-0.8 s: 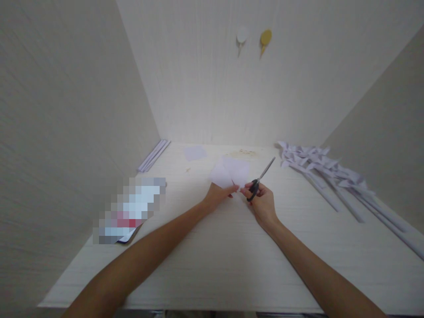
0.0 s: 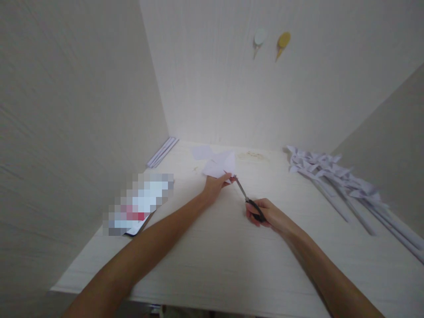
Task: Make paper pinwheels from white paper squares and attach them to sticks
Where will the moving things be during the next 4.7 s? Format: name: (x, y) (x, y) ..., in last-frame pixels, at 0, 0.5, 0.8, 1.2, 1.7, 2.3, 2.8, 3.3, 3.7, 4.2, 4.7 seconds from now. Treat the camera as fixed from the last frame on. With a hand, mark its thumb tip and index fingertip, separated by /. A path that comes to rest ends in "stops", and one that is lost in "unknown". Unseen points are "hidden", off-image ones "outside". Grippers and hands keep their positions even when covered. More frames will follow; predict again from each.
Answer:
black-handled scissors: (248, 201) (248, 201) (248, 201) (248, 201) (248, 201) (247, 200) (247, 200) (246, 200) (246, 201) (265, 185) (267, 186)
white paper square with diagonal cuts: (221, 165) (221, 166) (222, 166) (222, 167) (221, 166) (219, 167) (218, 168) (218, 168) (218, 167) (234, 174) (237, 175)
left hand: (231, 174)/(231, 174) (231, 174)/(230, 174) (232, 175)/(230, 174) (232, 175)/(230, 173) (232, 175)/(230, 174) (231, 174)/(232, 176) (231, 174)/(232, 176) (230, 174)/(231, 176) (230, 174)/(231, 176) (244, 184)/(242, 186) (246, 188)/(243, 187)
right hand: (245, 204)/(249, 220) (246, 204)/(250, 220) (246, 205)/(251, 220) (246, 205)/(251, 220) (246, 205)/(252, 220) (244, 204)/(250, 219) (243, 203)/(251, 218) (242, 203)/(249, 218) (242, 204)/(252, 218) (249, 192)/(253, 192) (251, 191)/(254, 191)

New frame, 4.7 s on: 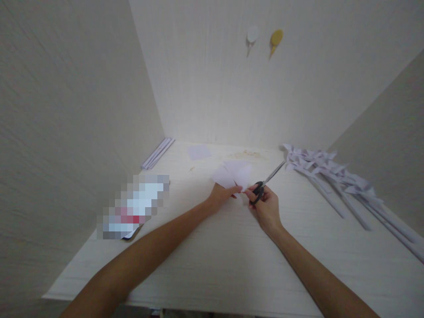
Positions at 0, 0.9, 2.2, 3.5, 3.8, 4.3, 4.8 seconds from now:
black-handled scissors: (263, 185) (265, 186) (266, 188) (265, 187) (265, 187) (266, 187) (268, 167)
right hand: (247, 190)/(250, 190) (246, 192)/(251, 190) (245, 192)/(251, 190) (246, 192)/(250, 190) (247, 192)/(250, 190) (248, 191)/(253, 191) (259, 177)/(260, 178)

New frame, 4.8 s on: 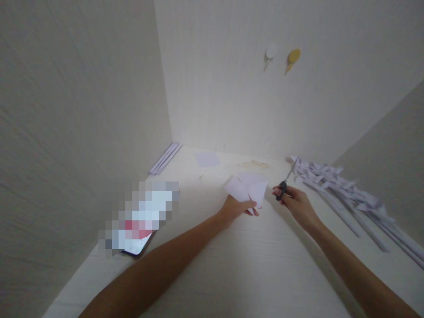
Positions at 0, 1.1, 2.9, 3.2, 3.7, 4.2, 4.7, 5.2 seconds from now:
black-handled scissors: (286, 181) (238, 162) stops
white paper square with diagonal cuts: (247, 190) (249, 189) (253, 183) (249, 185) (247, 188) (245, 188) (244, 189) (250, 184)
rolled white paper stick: (162, 157) (162, 157) (162, 157) (162, 157) (162, 157) (167, 156) (172, 156) (172, 158)
left hand: (258, 204)/(258, 203) (257, 205)/(256, 200) (251, 202)/(249, 198) (194, 165)/(184, 158) (189, 166)/(177, 159) (176, 166)/(175, 163) (171, 163)/(172, 163) (219, 171)/(217, 164)
right hand: (275, 190)/(274, 190) (243, 165)/(244, 165) (258, 188)/(251, 190) (256, 188)/(250, 193) (254, 190)/(250, 195) (252, 192)/(248, 196) (252, 191)/(248, 196) (260, 187)/(255, 188)

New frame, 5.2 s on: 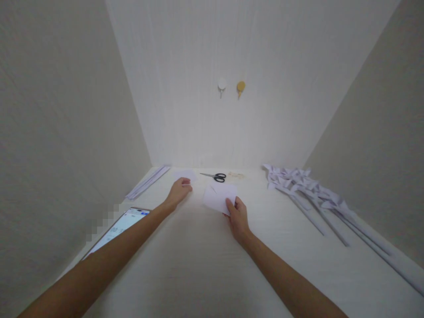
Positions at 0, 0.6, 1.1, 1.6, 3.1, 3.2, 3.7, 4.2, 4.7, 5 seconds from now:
white paper square with diagonal cuts: (219, 197) (211, 200) (207, 198) (210, 196) (208, 200) (208, 199) (211, 204) (216, 208) stops
left hand: (191, 188)/(191, 182) (210, 202)/(209, 198) (205, 200)/(204, 197) (206, 198)/(207, 195) (209, 200)/(206, 196) (209, 200)/(205, 195) (212, 203)/(210, 197) (214, 205)/(215, 207) (215, 206)/(216, 212) (215, 206)/(215, 212)
right hand: (227, 199)/(225, 200) (221, 203)/(222, 205) (222, 207)/(222, 205) (223, 205)/(227, 208) (225, 207)/(226, 200) (225, 207)/(227, 200) (226, 212)/(224, 202) (222, 208)/(224, 210) stops

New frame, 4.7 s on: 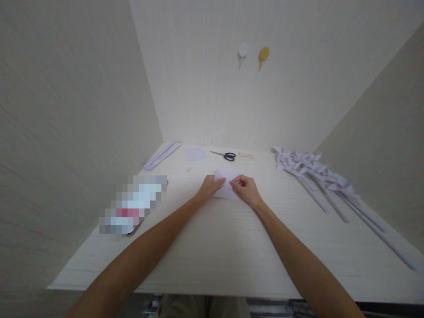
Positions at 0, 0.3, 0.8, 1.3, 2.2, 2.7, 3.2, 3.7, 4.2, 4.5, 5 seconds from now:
white paper square with diagonal cuts: (227, 183) (226, 183) (227, 183) (229, 180) (229, 186) (230, 189) (229, 189) (206, 163) (220, 174) (221, 175) (225, 178)
left hand: (226, 179)/(225, 185) (226, 179)/(225, 185) (227, 182)/(226, 183) (228, 180)/(228, 182) (229, 184)/(228, 182) (230, 190)/(224, 192) (229, 189)/(224, 190) (207, 165)/(204, 162) (219, 174)/(218, 173) (220, 174)/(218, 174) (224, 177)/(221, 181)
right hand: (230, 182)/(232, 184) (230, 183)/(232, 185) (230, 182)/(233, 183) (231, 182)/(243, 168) (235, 184)/(242, 169) (233, 188)/(239, 170) (234, 187)/(239, 169) (252, 172)/(254, 171) (234, 185)/(241, 163) (232, 187)/(230, 185) (231, 184)/(231, 185)

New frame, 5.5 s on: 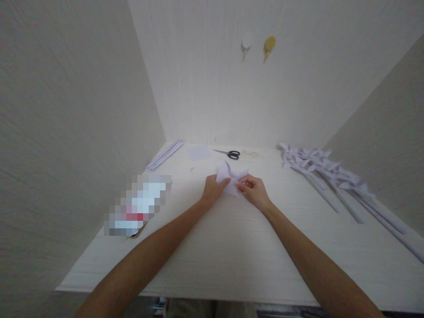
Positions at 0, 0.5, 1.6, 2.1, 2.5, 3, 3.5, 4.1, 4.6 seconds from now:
left hand: (231, 179)/(227, 183) (230, 178)/(226, 183) (231, 179)/(228, 184) (230, 178)/(226, 183) (232, 180)/(228, 185) (233, 180)/(229, 185) (233, 181)/(229, 185) (233, 179)/(231, 182) (236, 184)/(235, 183)
right hand: (236, 184)/(239, 186) (238, 182)/(239, 181) (238, 181)/(239, 183) (238, 180)/(238, 183) (236, 180)/(237, 184) (236, 180)/(239, 186) (236, 180)/(239, 186) (238, 178)/(251, 167) (241, 181)/(250, 166)

